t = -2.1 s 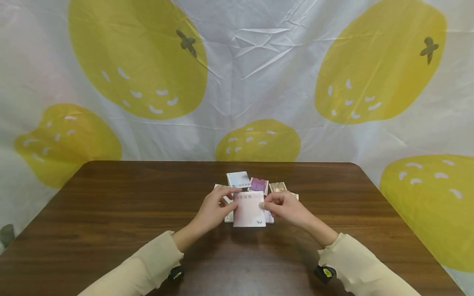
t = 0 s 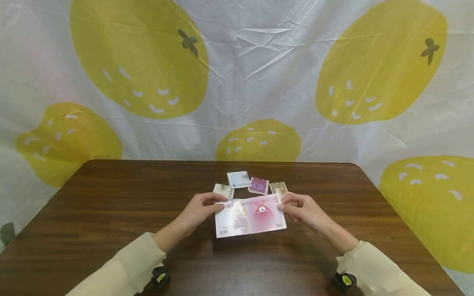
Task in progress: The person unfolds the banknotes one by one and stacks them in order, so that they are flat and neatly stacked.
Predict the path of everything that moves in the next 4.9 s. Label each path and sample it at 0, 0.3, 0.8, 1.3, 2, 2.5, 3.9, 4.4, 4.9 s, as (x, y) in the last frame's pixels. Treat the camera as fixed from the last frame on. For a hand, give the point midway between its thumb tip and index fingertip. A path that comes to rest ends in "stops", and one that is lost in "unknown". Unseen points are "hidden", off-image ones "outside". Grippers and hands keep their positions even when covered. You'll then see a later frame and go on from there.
pink 100 banknote: (250, 216) (251, 223) (251, 238) (250, 244) stops
left hand: (230, 201) (231, 207) (227, 220) (227, 225) (227, 225) (227, 224) (226, 208) (228, 202) (231, 201)
right hand: (280, 203) (279, 204) (278, 219) (276, 227) (274, 228) (273, 229) (275, 211) (265, 200) (257, 198)

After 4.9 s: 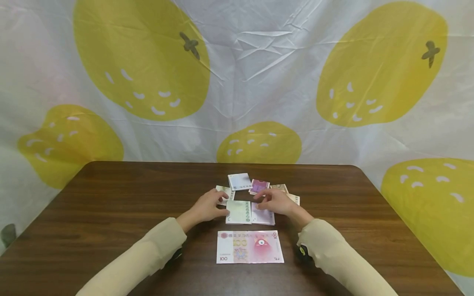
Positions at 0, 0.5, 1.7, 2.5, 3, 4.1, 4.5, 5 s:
green 50 banknote: (238, 212) (238, 212) (239, 212) (241, 198) (242, 187) (248, 187) (247, 194) (247, 200)
left hand: (232, 203) (233, 203) (233, 201) (232, 188) (230, 183) (238, 187) (240, 179) (241, 186)

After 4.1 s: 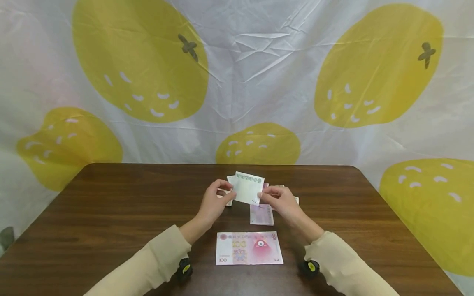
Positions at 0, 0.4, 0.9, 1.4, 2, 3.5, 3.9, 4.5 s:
green 50 banknote: (247, 188) (246, 195) (246, 201) (250, 201) (252, 204) (248, 206) (247, 206) (250, 217)
left hand: (237, 188) (239, 180) (240, 187) (240, 189) (240, 194) (229, 196) (225, 195) (225, 203)
right hand: (260, 193) (260, 197) (261, 201) (265, 197) (268, 197) (276, 195) (276, 201) (280, 206)

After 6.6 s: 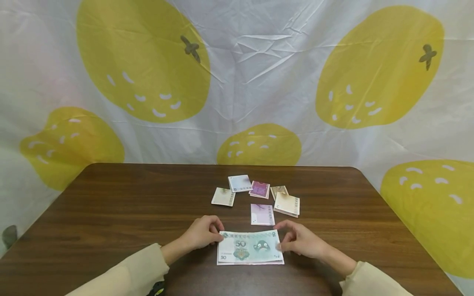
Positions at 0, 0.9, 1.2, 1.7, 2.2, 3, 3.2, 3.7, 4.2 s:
left hand: (227, 230) (227, 231) (226, 231) (226, 231) (227, 225) (240, 209) (246, 207) (255, 204) (264, 201)
right hand: (275, 233) (275, 234) (275, 235) (275, 235) (277, 230) (294, 208) (297, 204) (300, 201) (297, 200)

